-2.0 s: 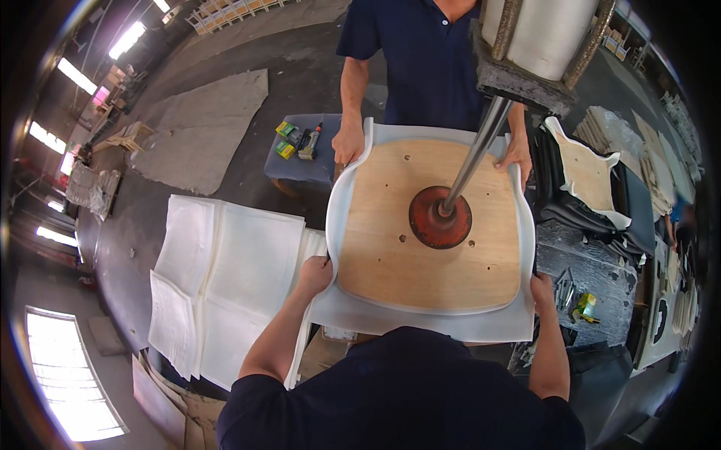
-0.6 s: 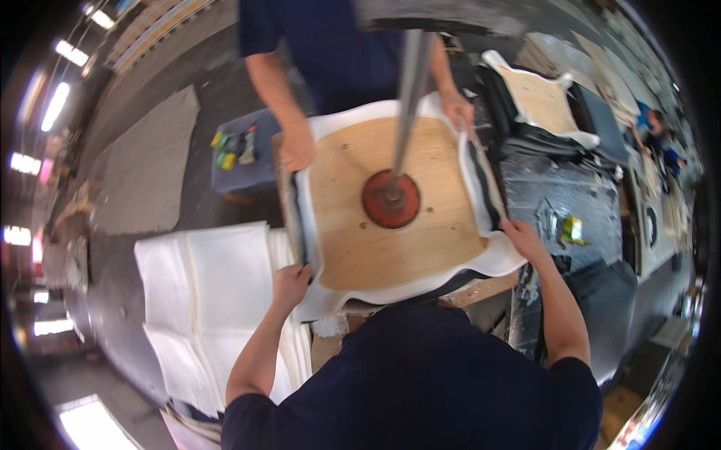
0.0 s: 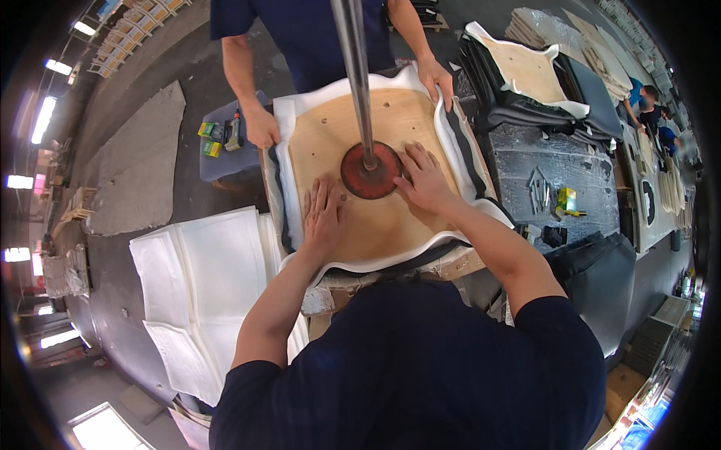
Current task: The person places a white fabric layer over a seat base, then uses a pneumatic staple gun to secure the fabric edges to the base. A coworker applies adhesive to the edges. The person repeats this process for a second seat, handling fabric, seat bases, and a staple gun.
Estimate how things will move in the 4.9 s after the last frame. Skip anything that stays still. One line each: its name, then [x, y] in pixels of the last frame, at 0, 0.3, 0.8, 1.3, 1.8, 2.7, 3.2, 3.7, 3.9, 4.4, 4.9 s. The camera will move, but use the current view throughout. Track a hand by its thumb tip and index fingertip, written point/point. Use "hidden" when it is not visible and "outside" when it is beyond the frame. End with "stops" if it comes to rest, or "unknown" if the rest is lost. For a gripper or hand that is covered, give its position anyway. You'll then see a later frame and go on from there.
plywood seat with white foam and black cover: [372, 180] [370, 185] [366, 175] [372, 181] [371, 183] [363, 179] [365, 177] [371, 180] [366, 174] [376, 182] [399, 180]
left hand: [343, 203]/[335, 179] [345, 228]/[339, 199] [341, 226]/[334, 207] [297, 292]/[308, 294] [329, 273]/[346, 278] [325, 254]/[336, 261] [315, 251]/[328, 265] [317, 253]/[337, 271] [315, 250]/[333, 267] [378, 270]/[381, 263] [426, 271]/[423, 257]
right hand: [397, 180]/[401, 151] [412, 207]/[414, 176] [414, 200]/[416, 181] [452, 272]/[443, 276] [424, 246]/[413, 256] [405, 228]/[392, 262] [407, 242]/[398, 270] [446, 230]/[431, 253] [444, 229]/[434, 250] [481, 265]/[474, 272] [517, 252]/[522, 249]

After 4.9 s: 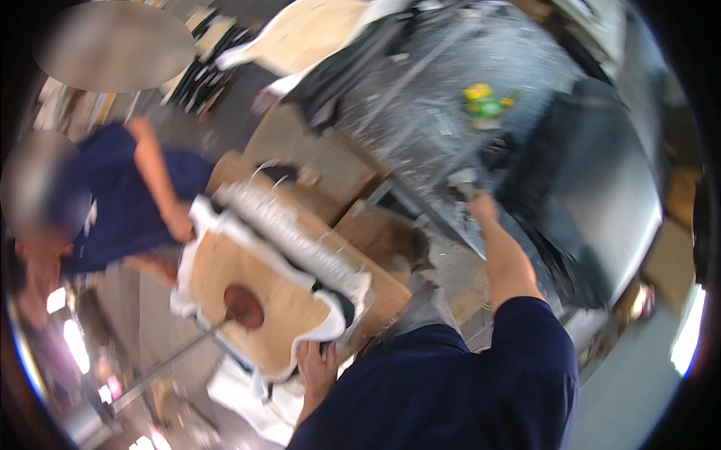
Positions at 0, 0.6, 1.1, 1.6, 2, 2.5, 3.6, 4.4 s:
plywood seat with white foam and black cover: [255, 301] [245, 307] [252, 305] [253, 301] [254, 299] [260, 291] stops
grey pneumatic staple gun: [463, 184] [462, 205] [434, 321] [387, 338] [366, 348] [340, 329] [314, 315] [312, 312]
left hand: [332, 345]/[322, 335] [334, 345]/[329, 338] [335, 347]/[321, 334] [325, 330]/[320, 328] [313, 324]/[310, 325] [312, 311]/[312, 310] stops
right hand: [464, 201]/[469, 190] [456, 208]/[461, 190] [422, 320]/[427, 301] [380, 345]/[381, 325] [359, 354]/[361, 336] [337, 338]/[346, 326] [316, 324]/[326, 320] [312, 321]/[324, 315]

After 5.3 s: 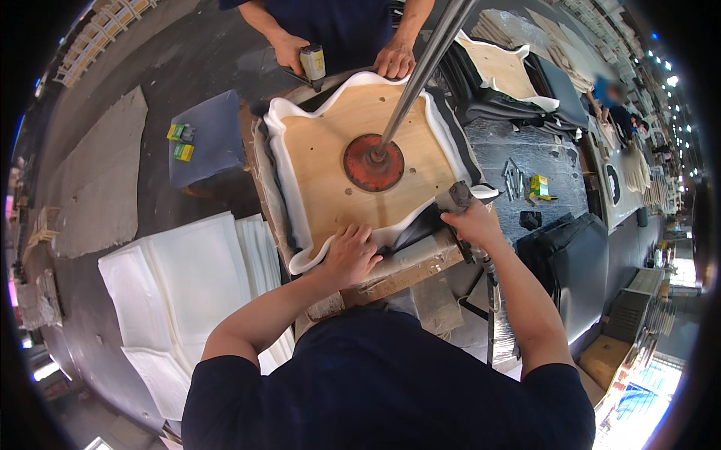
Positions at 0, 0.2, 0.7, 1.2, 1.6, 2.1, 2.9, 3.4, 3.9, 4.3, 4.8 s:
grey pneumatic staple gun: [456, 206] [457, 210] [461, 219] [409, 252] [409, 249] [407, 247] [464, 221] [457, 208] stops
left hand: [379, 258]/[369, 254] [381, 257]/[369, 256] [378, 248]/[366, 249] [381, 241]/[371, 244] [383, 241]/[375, 243] [382, 241]/[374, 244] [429, 222]/[419, 213] [430, 215]/[424, 213] [430, 221]/[424, 216] stops
right hand: [442, 215]/[449, 206] [443, 219]/[451, 203] [444, 231]/[449, 226] [392, 264]/[398, 265] [391, 259]/[399, 260] [390, 260]/[396, 249] [451, 227]/[452, 228] [445, 218]/[451, 222] [442, 216]/[450, 219] [442, 226]/[450, 229] [439, 222]/[447, 224]

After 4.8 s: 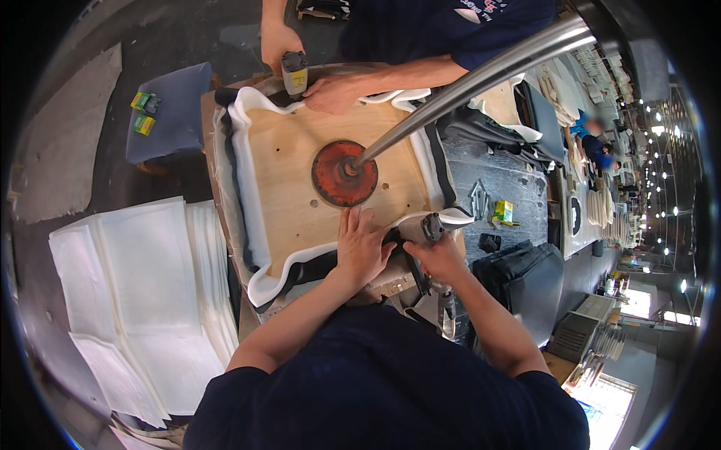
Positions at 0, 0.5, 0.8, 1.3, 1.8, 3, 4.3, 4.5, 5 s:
grey pneumatic staple gun: [420, 234] [416, 242] [419, 238] [412, 245] [410, 247] [405, 255] [396, 254] [402, 260] [394, 262]
left hand: [389, 242]/[383, 236] [386, 242]/[381, 238] [380, 245]/[374, 237] [381, 242]/[374, 238] [375, 249]/[369, 240] [373, 244]/[368, 232] [361, 250]/[360, 244] stops
right hand: [405, 244]/[412, 245] [399, 251]/[408, 254] [402, 250]/[410, 256] [395, 256]/[402, 253] [396, 259]/[403, 258] [389, 266]/[396, 261] [381, 265]/[390, 260] [385, 269]/[391, 263] [377, 272]/[383, 261]

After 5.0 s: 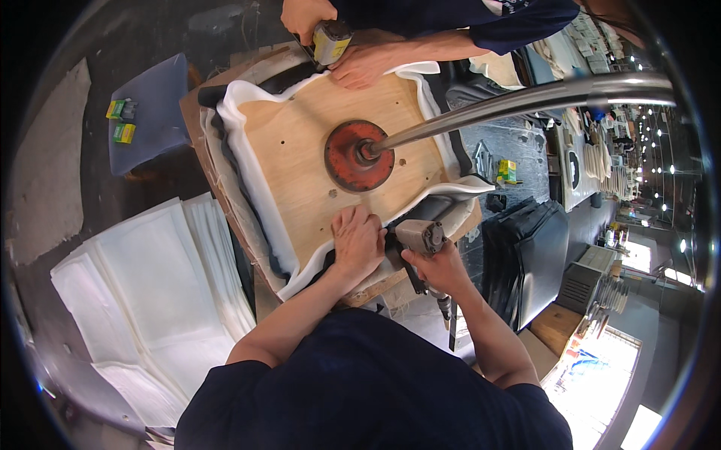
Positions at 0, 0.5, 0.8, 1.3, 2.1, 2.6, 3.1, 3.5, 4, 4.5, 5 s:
plywood seat with white foam and black cover: [349, 163] [348, 158] [350, 163] [350, 160] [352, 163] [349, 164] [355, 162] [367, 173] [353, 160] stops
grey pneumatic staple gun: [418, 241] [418, 241] [412, 245] [412, 247] [420, 250] [416, 268] [407, 263] [408, 261] [410, 264] [413, 270] [446, 300]
left hand: [384, 232]/[379, 229] [377, 232]/[375, 227] [379, 232]/[376, 229] [375, 240]/[361, 195] [356, 251]/[352, 215] [372, 278]/[385, 240] [352, 285]/[349, 243] [308, 286]/[310, 282] [279, 252]/[277, 259] stops
right hand: [403, 253]/[406, 241] [402, 254]/[407, 242] [396, 260]/[401, 244] [396, 259]/[401, 253] [400, 260]/[405, 254] [400, 269]/[402, 263] [391, 269]/[395, 257] [388, 272]/[393, 260] [391, 269]/[395, 263] [396, 270]/[399, 265] [420, 310]/[430, 294]

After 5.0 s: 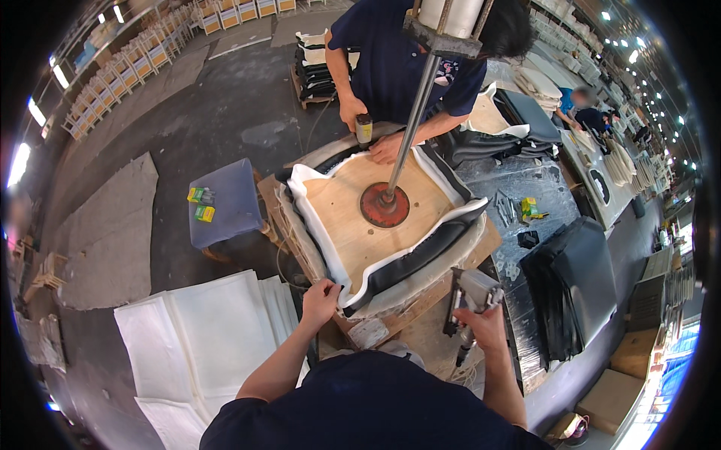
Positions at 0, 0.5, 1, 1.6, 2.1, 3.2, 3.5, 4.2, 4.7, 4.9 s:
grey pneumatic staple gun: [473, 296] [441, 329] [440, 324] [431, 330] [441, 337] [444, 307] [451, 301] [452, 292] [453, 268] [454, 264]
left hand: [338, 284]/[334, 289] [339, 283]/[336, 286] [341, 283]/[338, 287] [345, 286]/[343, 289] [367, 304]/[367, 302] [418, 280]/[417, 271] [426, 279]/[421, 272] [427, 274]/[420, 274] [430, 273]/[426, 269] [427, 274]/[424, 267]
right hand: [452, 309]/[459, 295] [425, 338]/[430, 330] [424, 332]/[430, 328] [413, 340]/[423, 327] [422, 348]/[434, 329] [430, 314]/[441, 295] [437, 308]/[444, 292] [440, 298]/[444, 295] [441, 273]/[446, 281] [441, 272]/[449, 281]

